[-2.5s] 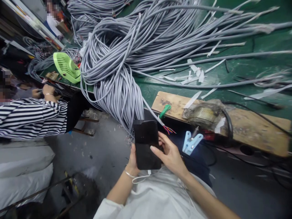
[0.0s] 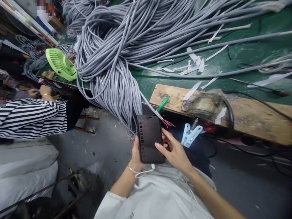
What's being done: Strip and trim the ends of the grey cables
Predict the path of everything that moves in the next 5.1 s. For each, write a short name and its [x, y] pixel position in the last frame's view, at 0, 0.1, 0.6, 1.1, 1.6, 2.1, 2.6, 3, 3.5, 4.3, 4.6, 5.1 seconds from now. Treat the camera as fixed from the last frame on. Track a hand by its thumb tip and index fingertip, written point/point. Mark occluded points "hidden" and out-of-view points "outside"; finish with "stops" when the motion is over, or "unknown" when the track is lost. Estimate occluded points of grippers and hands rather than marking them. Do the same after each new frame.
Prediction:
black smartphone: [151, 139] [151, 139] [149, 139] [149, 140] [153, 140] [152, 139] [153, 141] [155, 144] [156, 147] [152, 144] stops
left hand: [138, 133]/[157, 135] [138, 133]/[158, 135] [136, 132]/[157, 133] [138, 136]/[157, 138] [139, 135]/[154, 136] [141, 138]/[149, 134] [139, 136]/[153, 138] [143, 139]/[151, 138] [145, 142]/[152, 140] [140, 136]/[157, 138] stops
right hand: [156, 142]/[157, 127] [157, 143]/[157, 128] [154, 155]/[158, 127] [157, 146]/[160, 127] [159, 149]/[159, 131] [151, 145]/[157, 129] [161, 138]/[159, 133] [161, 146]/[158, 134] [163, 144]/[161, 130] [165, 155]/[157, 153] [166, 149]/[158, 144] [169, 152]/[160, 148]

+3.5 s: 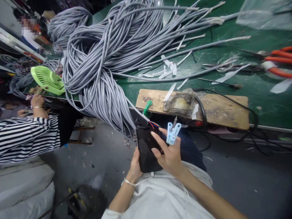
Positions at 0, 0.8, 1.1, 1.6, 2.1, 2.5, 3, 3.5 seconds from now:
left hand: [138, 146]/[144, 143] [132, 141]/[149, 141] [132, 142]/[147, 139] [133, 142]/[149, 140] [135, 141]/[151, 139] [136, 141]/[150, 140] [136, 141]/[151, 142] [137, 142]/[146, 141]
right hand: [153, 146]/[150, 133] [157, 156]/[150, 156] [158, 150]/[149, 147] [160, 153]/[152, 150] [159, 154]/[154, 149] [158, 158]/[154, 140] [159, 160]/[154, 139] [153, 151]/[153, 136]

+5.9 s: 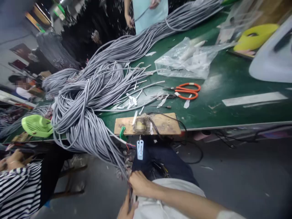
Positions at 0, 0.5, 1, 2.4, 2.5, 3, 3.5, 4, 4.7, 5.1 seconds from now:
grey cable: [130, 109] [130, 109] [130, 109] [118, 98] [118, 98] [117, 98] [117, 100] [117, 97] stops
right hand: [134, 188]/[132, 185] [161, 176]/[156, 177] [161, 104]/[160, 105] [150, 79]/[151, 87] [150, 80]/[151, 88] [149, 81]/[152, 92] [151, 81]/[150, 91] [149, 81]/[151, 92] [149, 84]/[147, 85] [151, 83]/[149, 88]

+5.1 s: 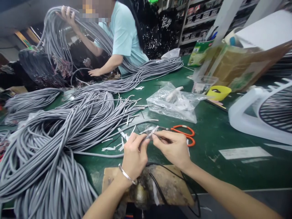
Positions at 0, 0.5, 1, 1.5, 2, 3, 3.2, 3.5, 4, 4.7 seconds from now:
grey cable: [115, 156] [112, 158] [112, 160] [112, 164] [108, 168] [110, 163] [111, 161] [111, 167] [109, 164] [111, 165]
left hand: [145, 139]/[150, 137] [150, 139]/[152, 149] [149, 137]/[151, 141] [146, 141]/[148, 142] [147, 137]/[149, 141] [147, 140]/[145, 139] [145, 141]/[147, 137] [146, 136]/[147, 142] [142, 132]/[141, 142] [139, 141]/[144, 138]
right hand: [153, 135]/[151, 139] [160, 125]/[156, 129] [151, 133]/[149, 135] [150, 132]/[149, 135] [149, 132]/[150, 137] [149, 139]/[149, 148] [153, 137]/[151, 144] [162, 129]/[155, 131] [146, 138]/[143, 139] [150, 139]/[147, 141]

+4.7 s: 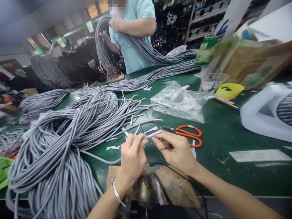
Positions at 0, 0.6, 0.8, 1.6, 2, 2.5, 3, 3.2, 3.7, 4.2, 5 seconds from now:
grey cable: [115, 162] [112, 157] [115, 160] [116, 160] [118, 158] [118, 154] [115, 151] [114, 151] [116, 151] [115, 151] [119, 149]
left hand: [142, 140]/[147, 138] [143, 137]/[145, 149] [148, 137]/[147, 147] [152, 140]/[154, 151] [154, 143]/[160, 147] [152, 145]/[158, 144] [149, 144]/[153, 143] [148, 144]/[152, 142] [151, 145]/[155, 145] [150, 145]/[152, 147] [153, 149]/[161, 138]
right hand: [153, 138]/[150, 141] [160, 128]/[159, 133] [158, 133]/[154, 132] [158, 134]/[158, 137] [159, 141]/[157, 142] [157, 140]/[163, 150] [155, 137]/[166, 150] [157, 143]/[155, 142] [158, 135]/[157, 138] [166, 142]/[155, 143] [164, 132]/[162, 137]

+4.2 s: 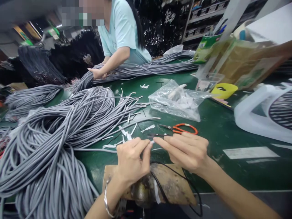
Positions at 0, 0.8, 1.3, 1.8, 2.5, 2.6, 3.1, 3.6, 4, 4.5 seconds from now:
grey cable: [112, 151] [116, 148] [113, 156] [110, 153] [107, 163] [106, 163] [106, 163] [108, 158] [111, 154] [113, 158]
small dark snips: [156, 136] [156, 136] [156, 136] [156, 136] [153, 125] [151, 131] [144, 133] [152, 133] [174, 128] [160, 131]
left hand: [148, 144]/[151, 146] [152, 147]/[160, 137] [146, 141]/[148, 133] [137, 131]/[140, 129] [133, 132]/[139, 137] [132, 132]/[138, 138] [133, 133]/[138, 142] [141, 136]/[143, 136] [143, 139]/[148, 142] [147, 140]/[148, 130]
right hand: [166, 141]/[154, 142] [163, 131]/[161, 135] [150, 141]/[152, 142] [145, 160]/[150, 171] [159, 129]/[153, 127] [151, 132]/[150, 128] [142, 134]/[147, 133] [147, 132]/[150, 135] [166, 121]/[170, 133] [148, 129]/[161, 140]

